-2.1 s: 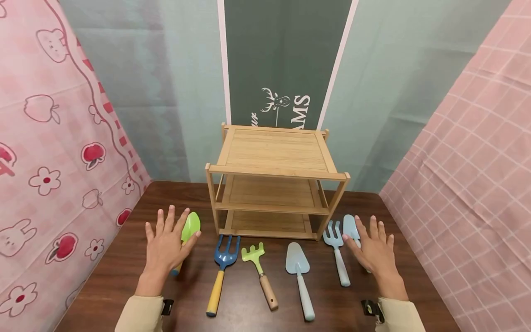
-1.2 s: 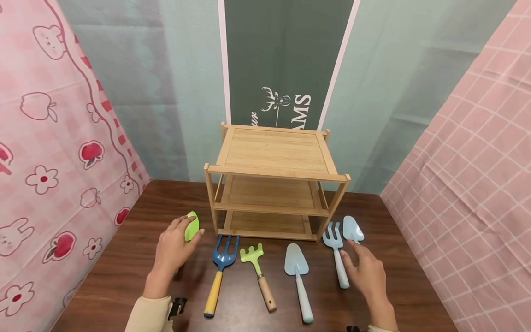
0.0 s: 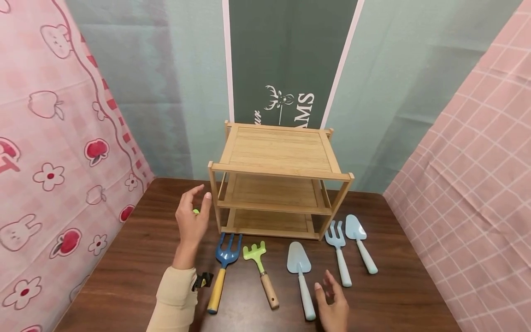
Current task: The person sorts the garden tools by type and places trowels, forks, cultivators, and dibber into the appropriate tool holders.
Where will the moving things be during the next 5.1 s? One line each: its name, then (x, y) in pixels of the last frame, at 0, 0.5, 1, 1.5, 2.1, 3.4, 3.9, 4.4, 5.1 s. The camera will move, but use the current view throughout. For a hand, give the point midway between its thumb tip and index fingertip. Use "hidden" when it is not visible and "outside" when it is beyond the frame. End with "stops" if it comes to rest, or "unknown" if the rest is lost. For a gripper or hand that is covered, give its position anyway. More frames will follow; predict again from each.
light blue trowel: (301, 277) (301, 277) (301, 277) (301, 276) (304, 273) (311, 260) (318, 248) (319, 236) (338, 211)
left hand: (209, 191) (212, 182) (210, 174) (215, 167) (219, 162) stops
right hand: (330, 281) (320, 289) (315, 292) (311, 297) (319, 290) (332, 279) (341, 270) (344, 257) (365, 233)

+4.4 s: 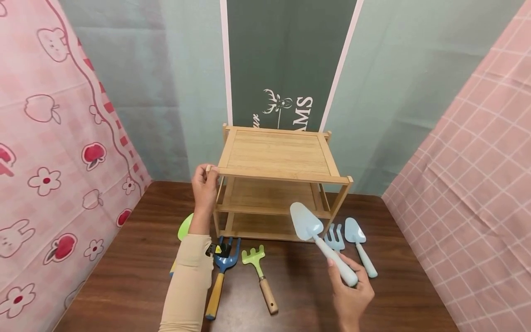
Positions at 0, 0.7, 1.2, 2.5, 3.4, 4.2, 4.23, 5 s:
light blue trowel: (319, 241) (338, 216) (338, 194) (329, 159) (323, 151) (321, 153) stops
right hand: (345, 261) (365, 237) (361, 214) (348, 171) (339, 154) (336, 158) (335, 159) (330, 170)

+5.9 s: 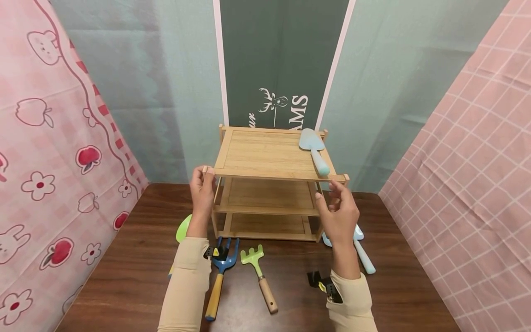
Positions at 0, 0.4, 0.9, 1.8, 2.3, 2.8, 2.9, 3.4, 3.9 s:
right hand: (332, 189) (323, 212) (307, 242) (283, 275) (280, 281) (276, 286) (275, 287) (272, 290) (270, 297)

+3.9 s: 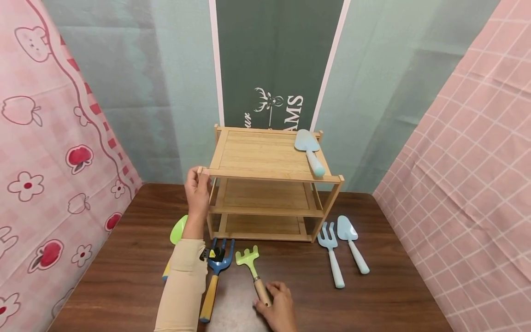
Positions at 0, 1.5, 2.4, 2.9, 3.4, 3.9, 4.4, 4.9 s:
green hand rake with wooden handle: (256, 278) (259, 274) (287, 255) (299, 245) (308, 233) (311, 222) (310, 213) (311, 206)
right hand: (265, 298) (277, 289) (308, 276) (320, 268) (328, 255) (328, 242) (326, 234) (325, 226)

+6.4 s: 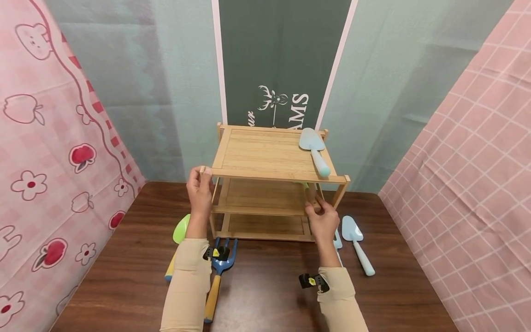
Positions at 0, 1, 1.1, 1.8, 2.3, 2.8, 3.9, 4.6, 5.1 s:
light blue garden fork: (339, 254) (339, 254) (339, 254) (339, 254) (339, 254) (339, 254) (339, 254) (339, 254) (332, 244)
right hand: (319, 201) (310, 209) (310, 209) (313, 229) (317, 244) (324, 256) (342, 271) (356, 267) (348, 273)

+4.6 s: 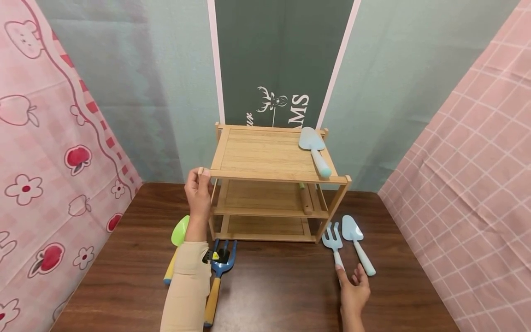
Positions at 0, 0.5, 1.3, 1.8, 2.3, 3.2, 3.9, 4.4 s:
right hand: (357, 267) (349, 273) (355, 275) (357, 268) (358, 270) (369, 287) (369, 287) (357, 281)

